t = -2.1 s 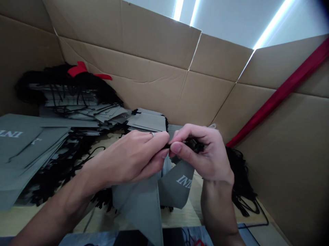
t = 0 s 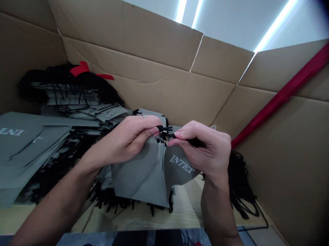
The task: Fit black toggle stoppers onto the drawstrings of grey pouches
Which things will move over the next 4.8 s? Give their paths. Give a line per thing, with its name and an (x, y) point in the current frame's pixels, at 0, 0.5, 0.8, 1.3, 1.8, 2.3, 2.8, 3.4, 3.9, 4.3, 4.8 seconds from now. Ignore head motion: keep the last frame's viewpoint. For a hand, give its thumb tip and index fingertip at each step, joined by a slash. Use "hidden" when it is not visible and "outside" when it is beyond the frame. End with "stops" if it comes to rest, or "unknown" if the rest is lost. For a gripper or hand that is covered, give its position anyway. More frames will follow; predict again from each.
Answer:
grey INTEX drawstring pouch: (140, 174) (141, 169) (143, 172) (142, 175) (141, 177) (158, 179) (162, 176) (162, 177) (164, 177) (163, 177) (165, 180)
grey INTEX drawstring pouch: (181, 164) (175, 150) (177, 158) (183, 175) (181, 171) (184, 170) (185, 169) (187, 172) (189, 174) (185, 172) (185, 172)
left hand: (157, 128)/(152, 141) (158, 126)/(150, 140) (157, 126)/(150, 139) (159, 132)/(153, 144) (160, 131)/(150, 143) (164, 132)/(160, 144) (169, 135)/(172, 135) (159, 135)/(170, 139) (161, 140)/(175, 145) (161, 136)/(170, 143) (173, 138)/(174, 135)
right hand: (168, 142)/(177, 144) (175, 136)/(180, 151) (169, 139)/(171, 141) (169, 149)/(179, 140) (169, 146)/(177, 143) (170, 139)/(173, 135) (176, 138)/(174, 132) (175, 141)/(172, 135) (173, 144)/(174, 139) (172, 144)/(174, 141) (175, 138)/(178, 135)

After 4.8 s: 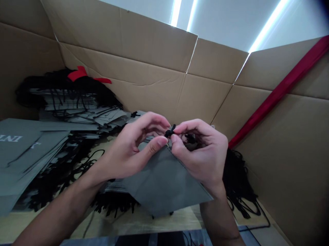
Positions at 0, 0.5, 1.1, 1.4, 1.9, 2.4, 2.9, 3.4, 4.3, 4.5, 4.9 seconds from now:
grey INTEX drawstring pouch: (162, 181) (156, 196) (139, 212) (136, 196) (136, 196) (145, 178) (149, 147) (150, 117) (158, 165) (162, 169) (161, 171)
grey INTEX drawstring pouch: (182, 172) (181, 173) (177, 193) (186, 173) (187, 177) (182, 165) (197, 163) (180, 151) (191, 167) (189, 169) (188, 168)
black thread snips: (191, 139) (192, 146) (192, 150) (196, 146) (203, 141) (174, 142) (212, 141) (209, 143) (203, 145) (195, 147) (197, 149)
left hand: (169, 140)/(170, 136) (169, 152)/(158, 166) (167, 161)/(151, 176) (160, 138)/(161, 152) (156, 131)/(148, 146) (157, 130)/(151, 144) (132, 96)/(137, 109) (133, 100)/(135, 112) (170, 139)/(169, 144) (169, 141)/(166, 154) (170, 142)/(169, 139)
right hand: (171, 139)/(174, 136) (166, 157)/(168, 149) (166, 173)/(172, 158) (192, 136)/(186, 143) (187, 136)/(184, 144) (176, 137)/(170, 146) (187, 144)/(200, 138) (177, 132)/(169, 131) (181, 142)/(180, 141) (174, 141)/(171, 139) (178, 143)/(174, 141)

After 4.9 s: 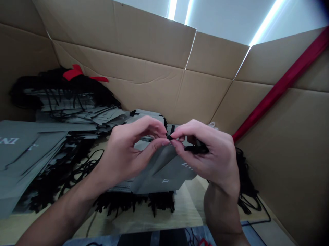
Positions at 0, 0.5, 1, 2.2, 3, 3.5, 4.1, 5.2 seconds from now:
grey INTEX drawstring pouch: (159, 171) (154, 179) (150, 189) (135, 185) (149, 182) (149, 176) (149, 174) (143, 209)
grey INTEX drawstring pouch: (187, 167) (184, 178) (177, 185) (170, 182) (179, 186) (177, 178) (178, 185) (183, 202)
black thread snips: (197, 148) (195, 148) (190, 153) (193, 145) (194, 151) (195, 146) (196, 143) (191, 148)
left hand: (169, 140)/(168, 138) (160, 150)/(166, 151) (160, 157)/(161, 159) (160, 149)/(161, 147) (166, 157)/(169, 161) (163, 146)/(166, 150) (163, 145)/(167, 139) (170, 160)/(158, 177)
right hand: (177, 142)/(172, 140) (173, 151)/(172, 150) (171, 156)/(167, 154) (170, 148)/(171, 145) (167, 164)/(170, 155) (164, 154)/(171, 137) (172, 145)/(176, 136) (167, 170)/(172, 157)

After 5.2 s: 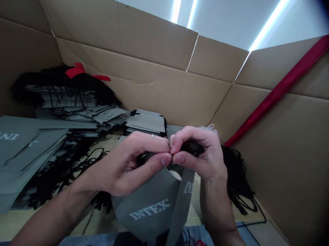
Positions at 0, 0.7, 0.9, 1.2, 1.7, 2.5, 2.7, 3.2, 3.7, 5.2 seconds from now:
grey INTEX drawstring pouch: (147, 204) (143, 174) (150, 183) (147, 168) (143, 175) (151, 142) (140, 130) (142, 184) (153, 179) (151, 172)
grey INTEX drawstring pouch: (184, 198) (187, 160) (210, 176) (189, 177) (177, 166) (186, 174) (164, 167) (183, 186) (190, 185) (197, 189)
black thread snips: (192, 148) hidden hidden hidden (190, 142) (194, 142) (178, 140) (190, 143) (206, 147) (204, 145)
left hand: (172, 158)/(160, 174) (161, 134)/(162, 140) (162, 134)/(165, 134) (161, 135)/(166, 129) (159, 133)/(163, 131) (132, 102)/(132, 100) (110, 91)/(105, 90) (173, 150)/(176, 127) (169, 147)/(165, 159) (158, 125)/(152, 142)
right hand: (169, 167)/(174, 155) (212, 123)/(208, 142) (213, 125)/(206, 139) (193, 138)/(183, 134) (179, 137)/(184, 144) (172, 149)/(180, 139) (166, 150)/(147, 139) (174, 141)/(179, 152) (170, 157)/(176, 129) (176, 156)/(176, 135)

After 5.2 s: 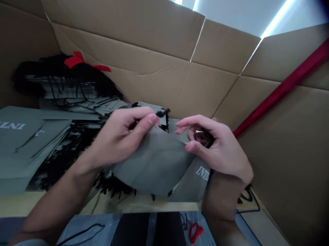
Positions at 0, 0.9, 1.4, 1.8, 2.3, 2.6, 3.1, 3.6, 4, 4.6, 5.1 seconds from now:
grey INTEX drawstring pouch: (152, 163) (136, 216) outside outside outside (149, 225) (140, 142) (139, 149) (139, 149) (139, 150) (143, 149)
grey INTEX drawstring pouch: (195, 179) (206, 229) outside outside outside outside (196, 142) (189, 148) (186, 147) (184, 175) (195, 151)
black thread snips: (205, 138) (185, 177) (195, 221) (193, 222) (195, 219) hidden hidden hidden hidden hidden hidden
left hand: (158, 118)/(152, 135) (130, 178)/(130, 153) outside outside outside outside (114, 142)/(122, 143) (115, 152)/(123, 152) (126, 147)/(129, 140) (130, 141)/(129, 131) (132, 141)/(131, 131)
right hand: (176, 148)/(177, 128) (165, 190)/(173, 192) (174, 245)/(177, 235) (174, 241)/(192, 236) (176, 231)/(193, 231) (189, 226)/(193, 227) (166, 148)/(159, 155) (160, 159)/(156, 162) (162, 157)/(150, 159) (164, 158)/(157, 154) (173, 157)/(161, 159)

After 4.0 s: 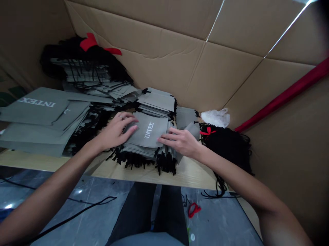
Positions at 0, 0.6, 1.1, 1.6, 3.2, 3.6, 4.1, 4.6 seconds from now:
grey INTEX drawstring pouch: (147, 131) (148, 132) (151, 131) (152, 132) (154, 125) stops
grey INTEX drawstring pouch: (191, 131) (187, 156) (200, 136) (199, 136) hidden (203, 133) (208, 148) (191, 138)
grey INTEX drawstring pouch: (186, 116) (186, 116) (186, 116) (186, 116) hidden (189, 101) (184, 120) (182, 124)
black thread snips: hidden hidden hidden hidden hidden hidden (227, 124) (214, 122)
left hand: (136, 127)/(139, 122) (139, 122)/(138, 114) (142, 122)/(141, 114) (145, 130)/(143, 119) (140, 67)/(157, 74) (174, 112)/(173, 87) (175, 102)/(172, 102) (182, 117)/(185, 120)
right hand: (168, 139)/(157, 140) (170, 140)/(164, 136) (178, 140)/(167, 141) (177, 140)/(165, 137) unknown

